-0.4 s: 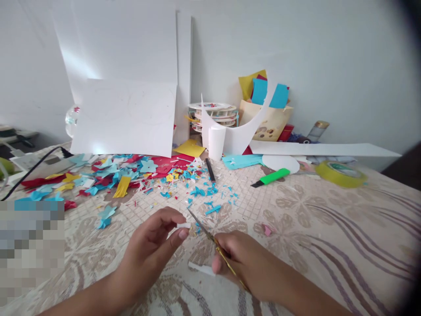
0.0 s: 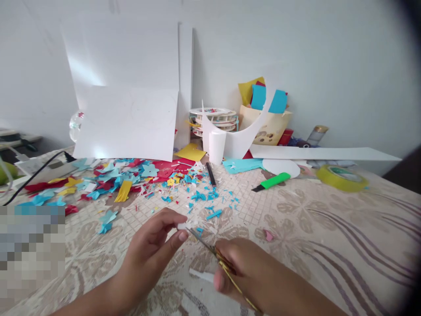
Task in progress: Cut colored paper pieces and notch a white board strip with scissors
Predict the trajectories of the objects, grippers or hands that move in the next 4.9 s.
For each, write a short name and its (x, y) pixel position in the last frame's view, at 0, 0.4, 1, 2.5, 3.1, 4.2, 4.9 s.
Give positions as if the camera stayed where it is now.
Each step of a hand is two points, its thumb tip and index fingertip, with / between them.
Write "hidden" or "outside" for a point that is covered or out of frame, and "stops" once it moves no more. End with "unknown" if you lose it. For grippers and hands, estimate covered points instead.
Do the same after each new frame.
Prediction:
gold-handled scissors: (217, 255) (218, 259) (220, 262) (218, 259) (218, 244) (215, 251) (214, 250)
small white board piece: (184, 226) (190, 235) (191, 242) (189, 241) (182, 220) (185, 224) (187, 234)
left hand: (182, 232)/(185, 223) (187, 237)/(195, 232) (190, 242)/(196, 242) (191, 242)/(197, 244) (181, 221)/(186, 219) (180, 230)/(186, 223) (183, 237)/(183, 237)
right hand: (211, 285)/(228, 282) (212, 291)/(230, 288) (221, 292)/(237, 293) (216, 286)/(216, 297) (224, 256)/(227, 269) (212, 275)/(211, 283) (216, 283)/(209, 287)

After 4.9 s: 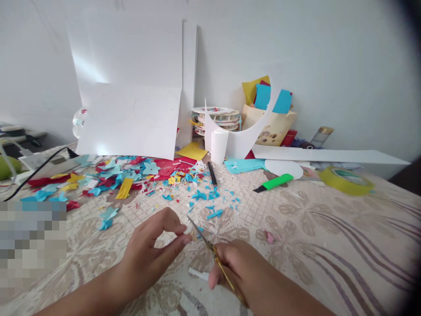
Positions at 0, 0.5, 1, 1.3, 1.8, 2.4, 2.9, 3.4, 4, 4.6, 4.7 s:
gold-handled scissors: (214, 250) (217, 244) (218, 240) (215, 244) (213, 247) (213, 248) (213, 248) (218, 238) (217, 248) stops
small white board piece: (187, 233) (187, 227) (182, 226) (180, 221) (181, 222) (185, 225) (182, 223) (178, 219) (178, 221) (184, 221) (184, 220)
left hand: (183, 236)/(183, 236) (180, 230)/(184, 226) (177, 229)/(185, 227) (171, 224)/(186, 225) (178, 223)/(179, 212) (182, 229)/(181, 213) (181, 225)/(180, 211) (175, 221)/(188, 217) (181, 221)/(177, 224) (183, 225)/(185, 219) (182, 224)/(185, 219)
right hand: (215, 283)/(208, 287) (210, 270)/(218, 273) (209, 260)/(221, 260) (207, 269)/(220, 262) (217, 263)/(217, 273) (216, 262)/(214, 271) (217, 262)/(214, 272) (212, 253)/(217, 259) (210, 272)/(220, 272) stops

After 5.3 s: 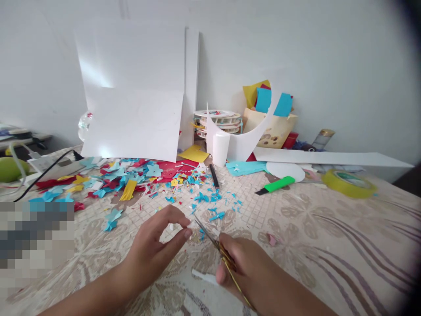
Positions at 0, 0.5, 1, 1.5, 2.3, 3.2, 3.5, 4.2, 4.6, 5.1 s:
small white board piece: (191, 226) (191, 227) (189, 225) (190, 225) (190, 226) (190, 228) (183, 227) (185, 233) (184, 232) (179, 222)
left hand: (185, 230)/(187, 226) (185, 231)/(192, 227) (185, 227)/(190, 225) (186, 228)/(190, 225) (186, 230)/(189, 229) (184, 231)/(187, 231) (178, 229)/(181, 231) (178, 234)/(189, 236) (183, 238)/(196, 229) (177, 229)/(193, 212)
right hand: (215, 273)/(219, 273) (218, 270)/(217, 278) (220, 267)/(219, 279) (218, 267)/(215, 277) (218, 264)/(212, 277) (220, 266)/(212, 276) (219, 265)/(215, 275) (221, 266)/(217, 278) (220, 266)/(213, 277) (219, 271)/(222, 279)

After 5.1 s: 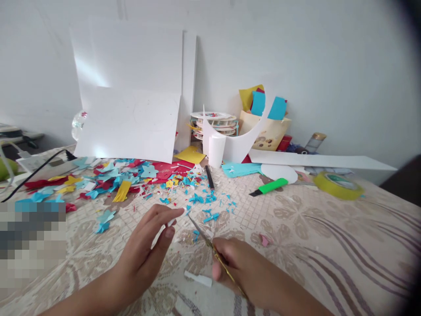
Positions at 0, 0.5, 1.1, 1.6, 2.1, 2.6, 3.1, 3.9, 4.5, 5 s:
gold-handled scissors: (214, 250) (213, 255) (215, 264) (217, 261) (216, 262) (215, 262) (214, 260) (214, 260) (218, 251) (218, 253)
small white board piece: (172, 223) (177, 225) (182, 237) (186, 235) (188, 241) (189, 240) (191, 242) (185, 238) (176, 216) (182, 224)
left hand: (170, 231)/(186, 213) (175, 232)/(185, 221) (181, 240)/(186, 232) (186, 240)/(189, 234) (190, 247)/(193, 240) (189, 246)/(192, 239) (190, 245)/(193, 241) (185, 232)/(181, 239) (177, 216)/(174, 218) (180, 228)/(191, 218)
right hand: (212, 272)/(215, 280) (213, 280)/(223, 282) (216, 285)/(231, 286) (213, 292)/(230, 286) (219, 290)/(232, 288) (217, 289)/(216, 299) (213, 288)/(214, 296) (213, 285)/(219, 292) (213, 273)/(226, 280) (213, 272)/(223, 282)

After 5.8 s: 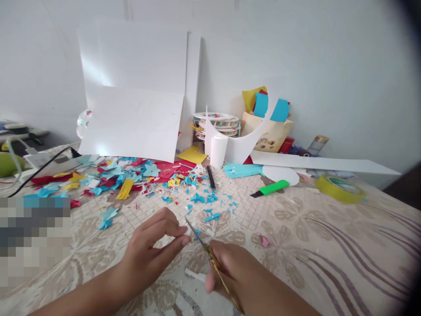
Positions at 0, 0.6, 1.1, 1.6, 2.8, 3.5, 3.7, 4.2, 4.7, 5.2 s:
gold-handled scissors: (210, 254) (213, 255) (212, 254) (212, 253) (214, 248) (228, 236) (228, 238) (225, 235) (226, 231) (227, 243)
small white board piece: (187, 233) (188, 232) (189, 233) (188, 232) (180, 220) hidden hidden hidden hidden hidden
narrow white board strip: (197, 275) (197, 275) (197, 275) (197, 275) (197, 275) (197, 275) (197, 275) (197, 275) (197, 275) (204, 265)
left hand: (185, 237)/(186, 240) (184, 236)/(188, 238) (186, 239)/(190, 241) (184, 238)/(187, 239) (175, 222)/(179, 223) (186, 232)/(196, 234) (152, 205)/(164, 200) unknown
right hand: (212, 279)/(209, 285) (214, 277)/(206, 282) (212, 278)/(205, 284) (209, 269)/(205, 277) (206, 266)/(213, 272) (219, 245)/(235, 258) (216, 251)/(229, 261) (220, 244)/(220, 251) (209, 242)/(214, 240) (211, 284)/(218, 232)

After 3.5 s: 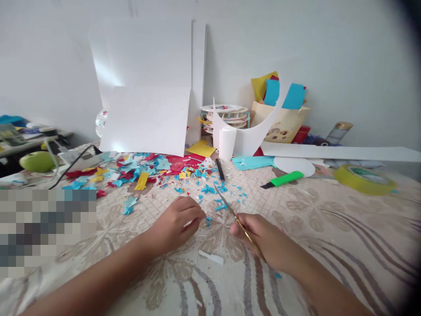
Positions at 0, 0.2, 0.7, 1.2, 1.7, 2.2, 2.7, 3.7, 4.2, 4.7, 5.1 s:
gold-handled scissors: (238, 222) (238, 225) (236, 222) (236, 218) (238, 229) (231, 236) (230, 239) (237, 222) (231, 238) (232, 241) (228, 234)
narrow white board strip: (211, 256) (211, 256) (211, 256) (211, 256) (216, 247) (213, 204) (215, 222) (213, 216) (210, 213) (205, 210) (206, 212)
left hand: (199, 217)/(208, 220) (167, 194)/(177, 190) unknown
right hand: (229, 229)/(245, 242) (227, 235)/(239, 245) (231, 230)/(231, 236) (220, 227)/(225, 226) (223, 263)/(228, 219) (217, 259)/(224, 207) (219, 256)/(219, 218) (226, 232)/(227, 226) (218, 244)/(223, 233) (219, 251)/(226, 232) (220, 246)/(231, 254)

